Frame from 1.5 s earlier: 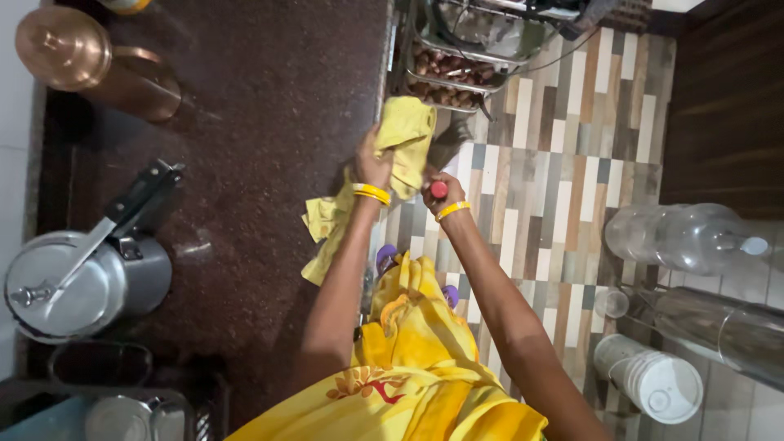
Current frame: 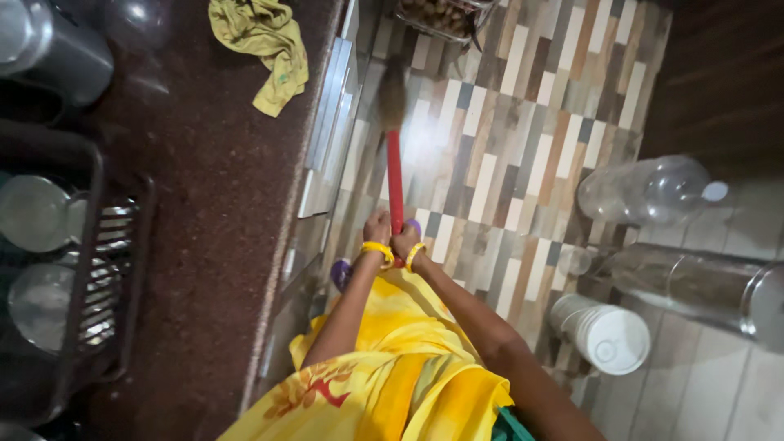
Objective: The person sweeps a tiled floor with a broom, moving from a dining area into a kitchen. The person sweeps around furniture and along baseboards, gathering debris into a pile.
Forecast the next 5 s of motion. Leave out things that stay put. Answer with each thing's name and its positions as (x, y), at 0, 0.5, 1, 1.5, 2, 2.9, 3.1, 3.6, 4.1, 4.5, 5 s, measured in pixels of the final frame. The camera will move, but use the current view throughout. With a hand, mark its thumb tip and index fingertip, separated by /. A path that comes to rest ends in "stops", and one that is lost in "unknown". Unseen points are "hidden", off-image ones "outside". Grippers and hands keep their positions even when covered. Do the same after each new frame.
red-handled grass broom: (393, 157) (391, 179) (406, 206) (462, 194) (421, 155) (429, 122) (431, 129) (488, 176) (476, 218) (511, 211) (485, 230)
left hand: (388, 206)/(385, 201) (366, 266)/(366, 258) (405, 275)/(401, 270) (447, 279)/(446, 270) (415, 259)/(416, 256) (387, 226)/(381, 221) (388, 230)/(383, 226) (431, 253)/(429, 247) (457, 286)/(450, 275) (470, 289)/(468, 280) (485, 296)/(482, 290)
right hand: (389, 234)/(391, 232) (376, 248)/(379, 250) (417, 285)/(420, 283) (445, 265)/(450, 261) (423, 238)/(428, 233) (393, 183)/(395, 181) (401, 200)/(403, 199) (452, 237)/(453, 238) (474, 291)/(476, 288) (488, 278)/(489, 278) (484, 297)/(487, 298)

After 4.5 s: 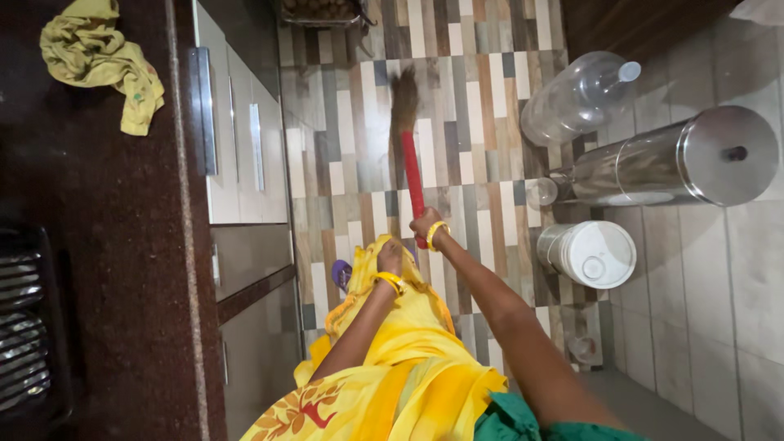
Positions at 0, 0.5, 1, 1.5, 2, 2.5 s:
red-handled grass broom: (410, 154) (392, 181) (412, 200) (421, 167) (321, 184) (385, 153)
left hand: (399, 241)/(397, 235) (411, 243)/(412, 239) (436, 243)/(437, 243) (425, 239)/(420, 235) (354, 253)/(343, 249) (371, 251)/(361, 245)
right hand: (412, 225)/(415, 225) (413, 245)/(418, 244) (495, 253)/(489, 248) (450, 241)/(452, 235) (362, 238)/(369, 238) (387, 218)/(392, 218)

